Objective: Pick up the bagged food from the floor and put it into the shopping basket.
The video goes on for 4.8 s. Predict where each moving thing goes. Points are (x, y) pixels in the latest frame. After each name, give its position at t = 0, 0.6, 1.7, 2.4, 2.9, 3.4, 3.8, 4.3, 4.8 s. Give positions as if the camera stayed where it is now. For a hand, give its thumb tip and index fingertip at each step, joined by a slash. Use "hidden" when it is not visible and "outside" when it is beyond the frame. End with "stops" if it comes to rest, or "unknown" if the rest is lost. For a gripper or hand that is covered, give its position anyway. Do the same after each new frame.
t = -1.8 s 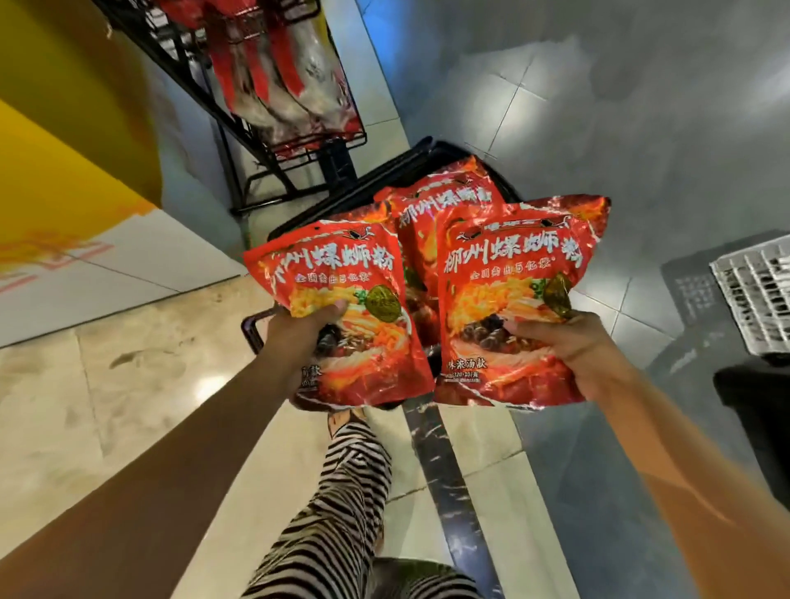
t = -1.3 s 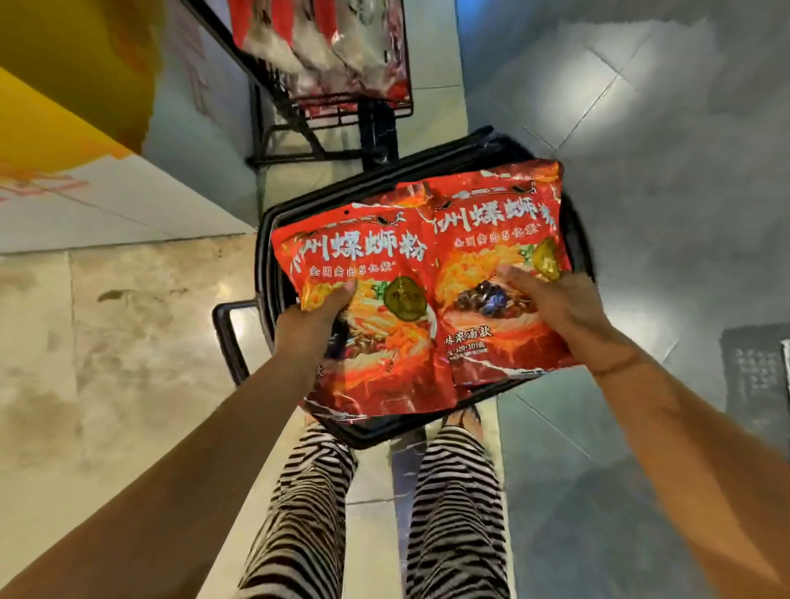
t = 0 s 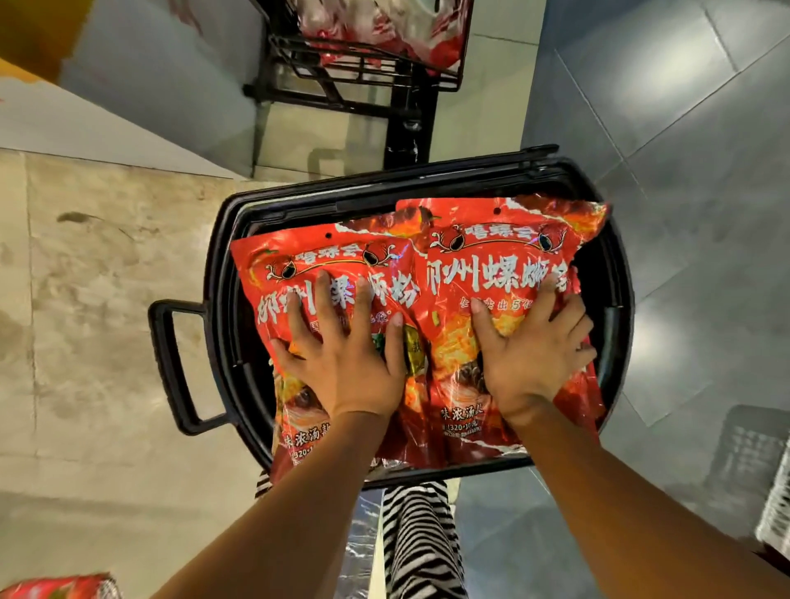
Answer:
red noodle bag: (339, 340) (336, 368) hidden hidden hidden hidden hidden hidden hidden
red noodle bag: (62, 588) (62, 588) (62, 588) (62, 588) (62, 588) (62, 588) (62, 588) outside outside
left hand: (391, 316)/(362, 287) (383, 330)/(355, 289) outside outside outside outside outside outside outside
right hand: (480, 297)/(550, 282) (493, 312)/(570, 283) outside outside outside outside outside outside outside

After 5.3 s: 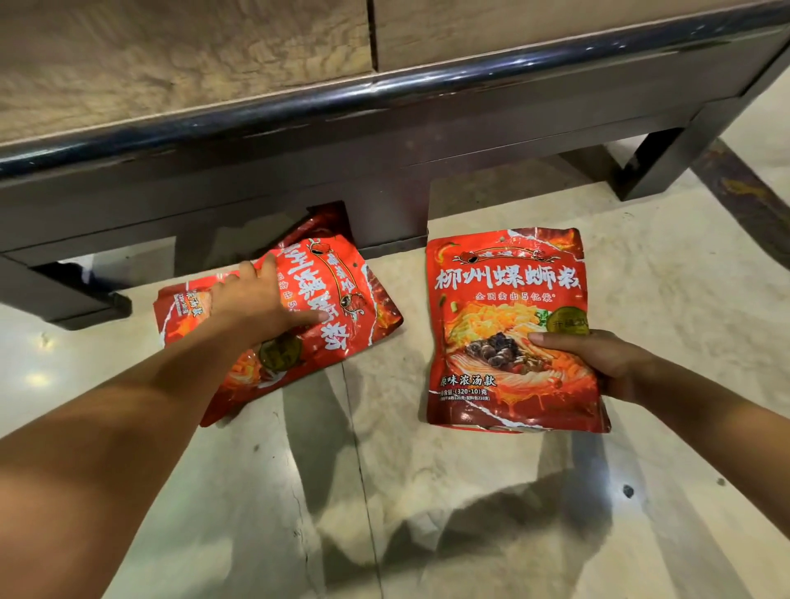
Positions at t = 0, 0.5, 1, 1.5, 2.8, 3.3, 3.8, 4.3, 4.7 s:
red noodle bag: (278, 324) (303, 365) (304, 368) (301, 439) hidden hidden hidden hidden hidden
red noodle bag: (512, 331) (518, 335) (511, 332) (591, 407) hidden hidden hidden hidden hidden
left hand: (327, 318)/(271, 255) (330, 341)/(274, 295) (328, 337)/(277, 302) (344, 406)/(309, 413) unknown
right hand: (531, 342)/(530, 342) (531, 351)/(534, 344) (508, 323)/(531, 320) (576, 416)/(584, 414) unknown

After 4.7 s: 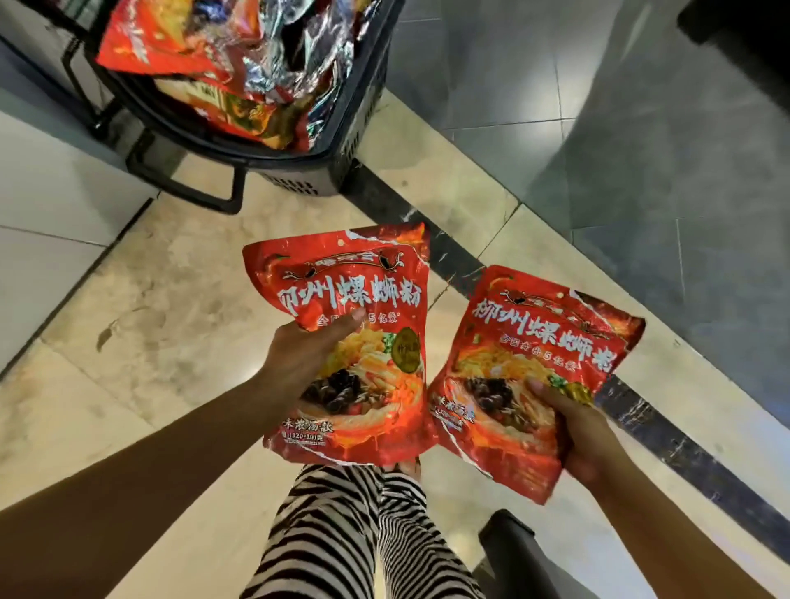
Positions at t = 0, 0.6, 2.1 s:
red noodle bag: (349, 348) (315, 75) outside
red noodle bag: (528, 377) (496, 132) outside
left hand: (358, 304)/(345, 303) (317, 9)/(301, 38) outside
right hand: (520, 380)/(521, 367) (498, 122)/(499, 133) outside

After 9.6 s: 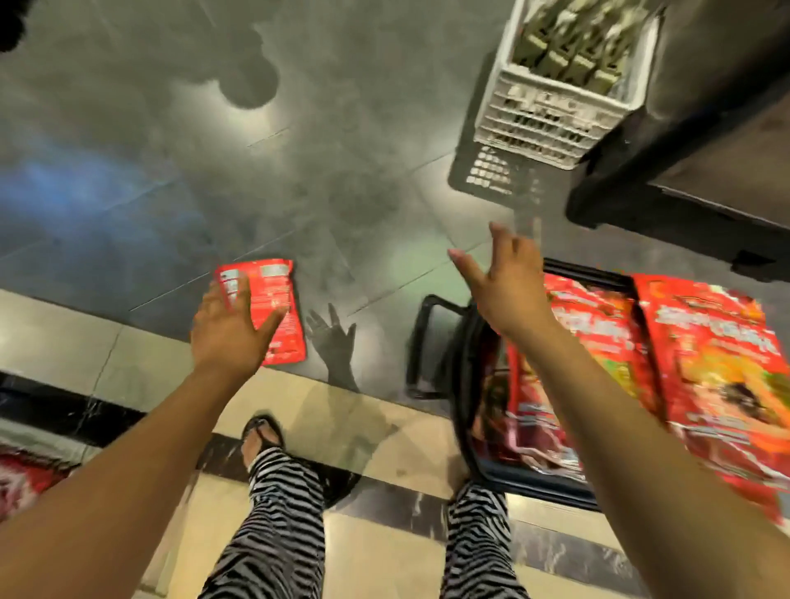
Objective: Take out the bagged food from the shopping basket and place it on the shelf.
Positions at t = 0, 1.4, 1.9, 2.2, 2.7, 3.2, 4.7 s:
red noodle bag: (265, 311) (250, 306) (143, 262) (157, 287) (300, 345) (357, 325) (604, 372)
red noodle bag: (722, 377) (722, 377) (722, 377) (722, 377) (722, 377) (722, 377) (706, 391)
left hand: (274, 307)/(231, 275) (251, 297)/(244, 294) (161, 286)/(150, 267) (136, 311)/(146, 286) (269, 302)/(280, 270) (333, 354)/(347, 337) (656, 388)/(615, 327)
right hand: (441, 254)/(484, 232) (311, 290)/(338, 284) (284, 215)/(265, 274) (238, 288)/(247, 312) (362, 363)/(354, 365) (412, 371)/(435, 310) (716, 382)/(767, 358)

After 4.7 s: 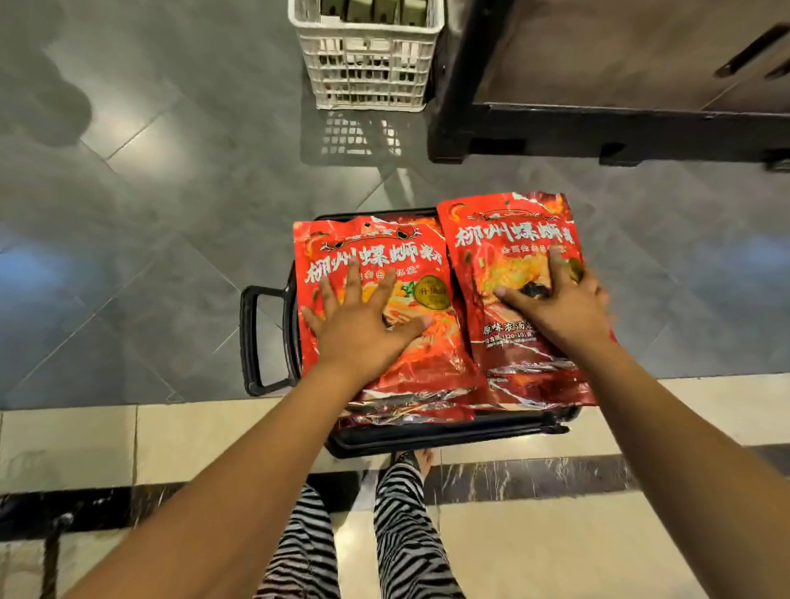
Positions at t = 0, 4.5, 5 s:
red noodle bag: (380, 315) (556, 319) (556, 319)
red noodle bag: (518, 296) (627, 338) (627, 338)
black shopping basket: (426, 336) (535, 365) (563, 377)
left hand: (429, 315)/(394, 265) (438, 278)/(416, 254) (476, 255)/(451, 263)
right hand: (498, 288)/(553, 248) (709, 382)/(692, 371) (771, 385)/(719, 383)

